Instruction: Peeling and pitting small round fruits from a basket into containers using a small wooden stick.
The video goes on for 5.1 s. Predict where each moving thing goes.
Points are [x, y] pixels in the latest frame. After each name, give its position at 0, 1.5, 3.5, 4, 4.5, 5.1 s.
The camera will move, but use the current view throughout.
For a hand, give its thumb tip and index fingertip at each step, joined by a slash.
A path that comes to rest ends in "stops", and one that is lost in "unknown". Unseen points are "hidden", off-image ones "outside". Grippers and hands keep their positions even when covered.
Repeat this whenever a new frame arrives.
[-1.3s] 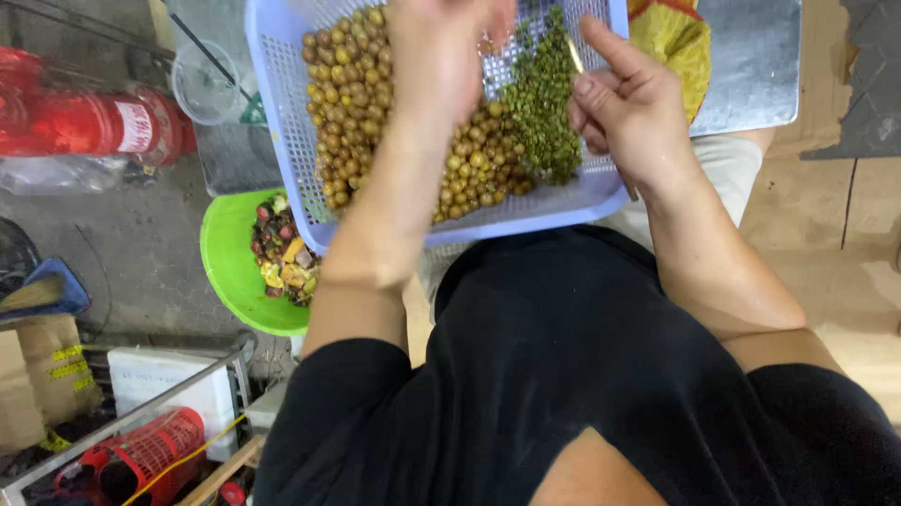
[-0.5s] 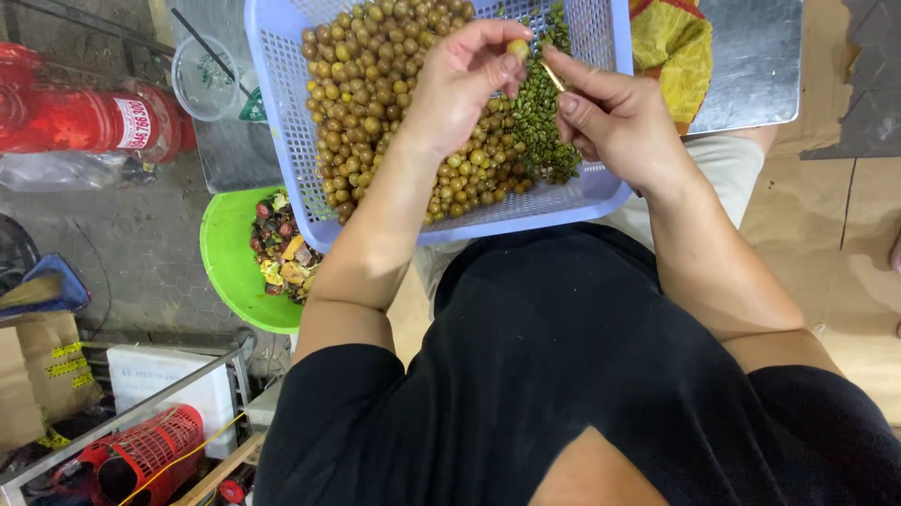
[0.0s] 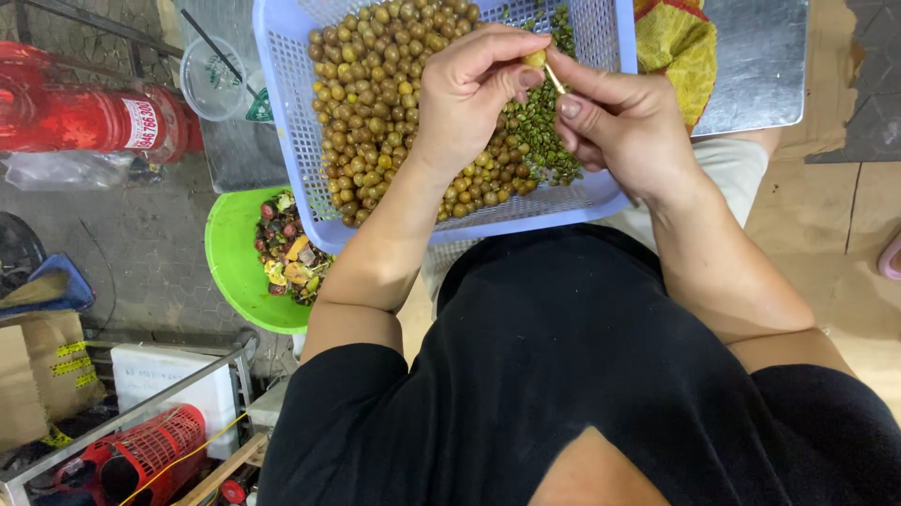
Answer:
small wooden stick: [555, 80] [554, 90] [590, 77] [569, 90] [570, 70] [569, 78]
small round yellow-brown fruit: hidden hidden hidden [523, 43] [552, 57] [555, 46]
left hand: [539, 74]/[546, 41] [529, 62]/[535, 51] [500, 45]/[500, 53] [524, 60]/[532, 36] [536, 65]/[549, 37] [542, 61]/[548, 38]
right hand: [564, 101]/[551, 57] [561, 118]/[559, 42] [591, 95]/[581, 63] [574, 112]/[563, 69] [578, 94]/[568, 46] [577, 105]/[581, 34]

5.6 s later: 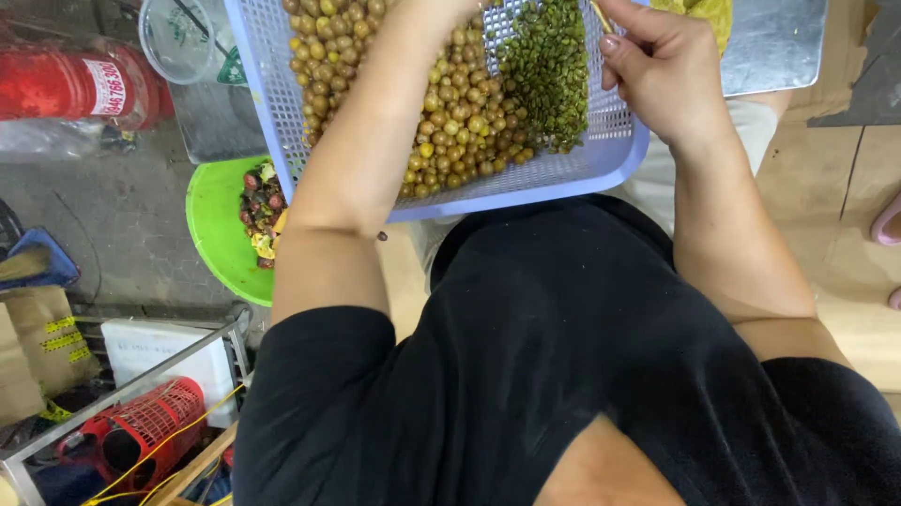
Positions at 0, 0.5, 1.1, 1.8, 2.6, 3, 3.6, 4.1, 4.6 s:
small wooden stick: [602, 21] [582, 36] outside outside outside outside [610, 14] [581, 19] [583, 8]
small round yellow-brown fruit: hidden [510, 33] outside outside outside hidden hidden hidden hidden
right hand: [602, 42]/outside [586, 57]/[577, 12] [595, 10]/outside [601, 26]/outside [608, 30]/outside [624, 16]/outside [609, 37]/outside [588, 49]/outside [598, 39]/outside

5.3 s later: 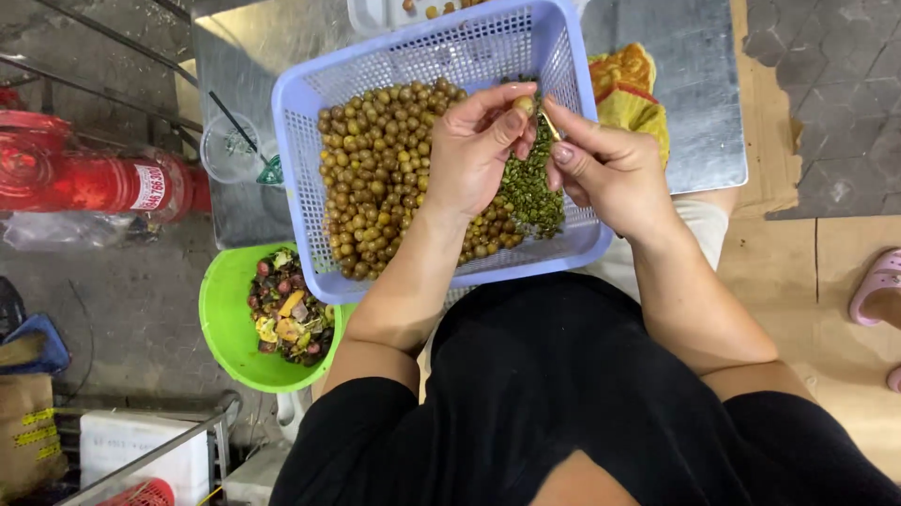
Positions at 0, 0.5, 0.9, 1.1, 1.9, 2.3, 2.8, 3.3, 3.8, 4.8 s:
small wooden stick: [552, 126] [550, 128] [539, 142] [540, 136] [563, 132] [571, 131] [555, 143] [558, 143] [573, 133] [557, 134]
left hand: [516, 116]/[526, 86] [527, 120]/[532, 95] [512, 110]/[523, 95] [515, 109]/[523, 100] [501, 116]/[490, 123] [486, 173]/[489, 176] [521, 136]/[528, 109] [533, 136]/[539, 111] [518, 114]/[534, 100] [533, 119]/[539, 109]
right hand: [556, 147]/[551, 98] [557, 148]/[546, 106] [549, 164]/[541, 92] [546, 161]/[541, 90] [567, 158]/[557, 124] [574, 148]/[570, 108] [560, 161]/[548, 122] [566, 163]/[553, 125] [575, 158]/[563, 105] [559, 153]/[556, 102]

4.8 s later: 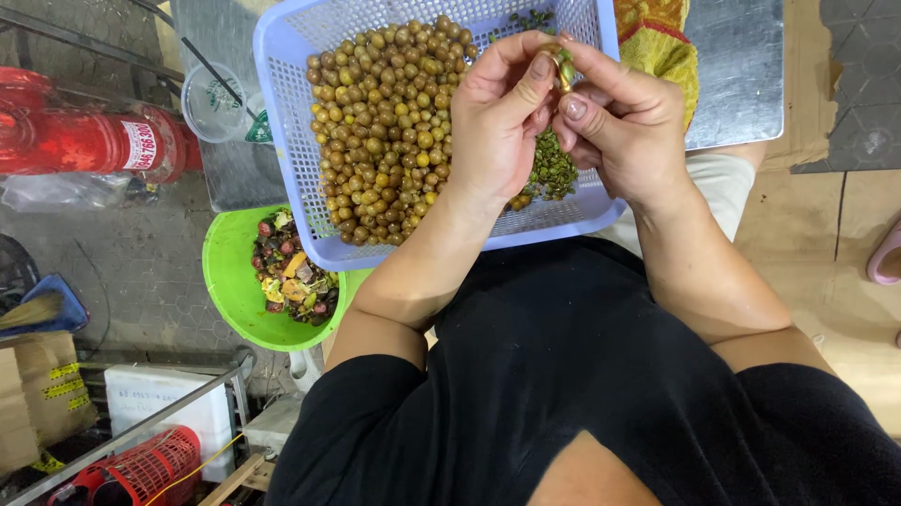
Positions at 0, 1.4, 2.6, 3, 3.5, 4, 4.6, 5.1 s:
small wooden stick: [566, 82] [577, 123] [568, 79] [564, 95] [584, 75] [591, 101] [562, 88] [569, 83]
right hand: [568, 104]/[566, 42] [580, 130]/[569, 86] [581, 103]/[571, 53] [570, 119]/[564, 49] [582, 95]/[581, 37] [593, 115]/[588, 70] [567, 113]/[553, 64] [571, 113]/[559, 53]

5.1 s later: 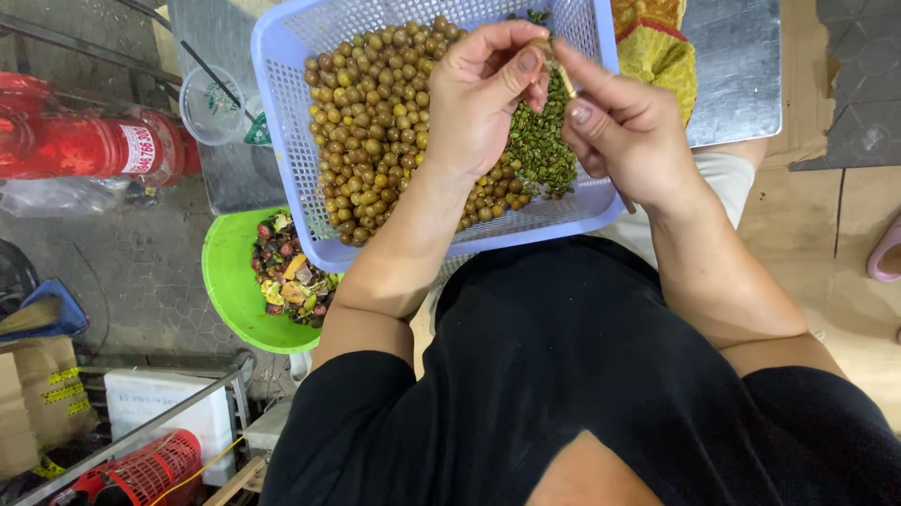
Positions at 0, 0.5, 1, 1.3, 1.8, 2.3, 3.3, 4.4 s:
small wooden stick: [567, 84] [581, 73] [578, 106] [576, 99] [571, 84] [573, 91] [562, 83] [583, 39]
small round yellow-brown fruit: hidden hidden hidden hidden [547, 61] [549, 52] [555, 49] [523, 22]
left hand: [532, 58]/[538, 35] [532, 68]/[541, 50] [511, 48]/[523, 54] [507, 88]/[514, 76] [547, 77]/[555, 43] [536, 55]/[554, 32] [534, 56]/[546, 42] [513, 25]/[513, 9]
right hand: [570, 114]/[557, 54] [577, 96]/[577, 36] [573, 115]/[568, 62] [563, 123]/[558, 74] [578, 109]/[563, 63] [579, 115]/[567, 53] [565, 111]/[567, 34] [578, 60]/outside

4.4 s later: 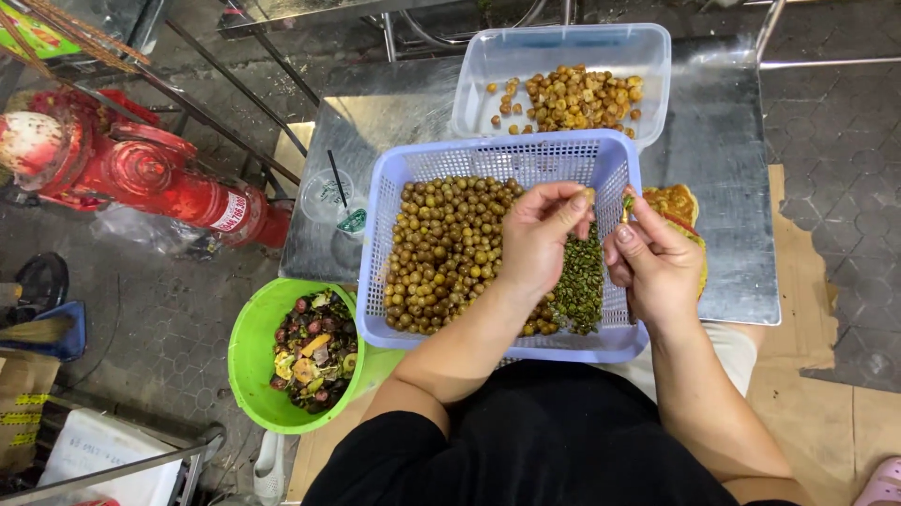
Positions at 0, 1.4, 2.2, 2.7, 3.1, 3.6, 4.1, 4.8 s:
small wooden stick: [625, 218] [589, 215] [589, 239] [588, 235] [591, 223] [602, 246] [590, 242] [573, 237]
small round yellow-brown fruit: hidden [579, 196] [575, 215] [560, 199] [567, 205] hidden hidden hidden
left hand: [579, 198]/[580, 189] [572, 210]/[575, 192] [571, 217]/[578, 202] [550, 202]/[558, 191] [557, 204]/[566, 191] [524, 230]/[530, 229] [521, 235]/[520, 237] [548, 219]/[551, 201]
right hand: [620, 230]/[626, 192] [595, 244]/[592, 208] [596, 258]/[585, 217] [593, 256]/[593, 204] [592, 245]/[592, 205] [607, 264]/[604, 233] [589, 254]/[584, 225] [571, 251]/[561, 218]

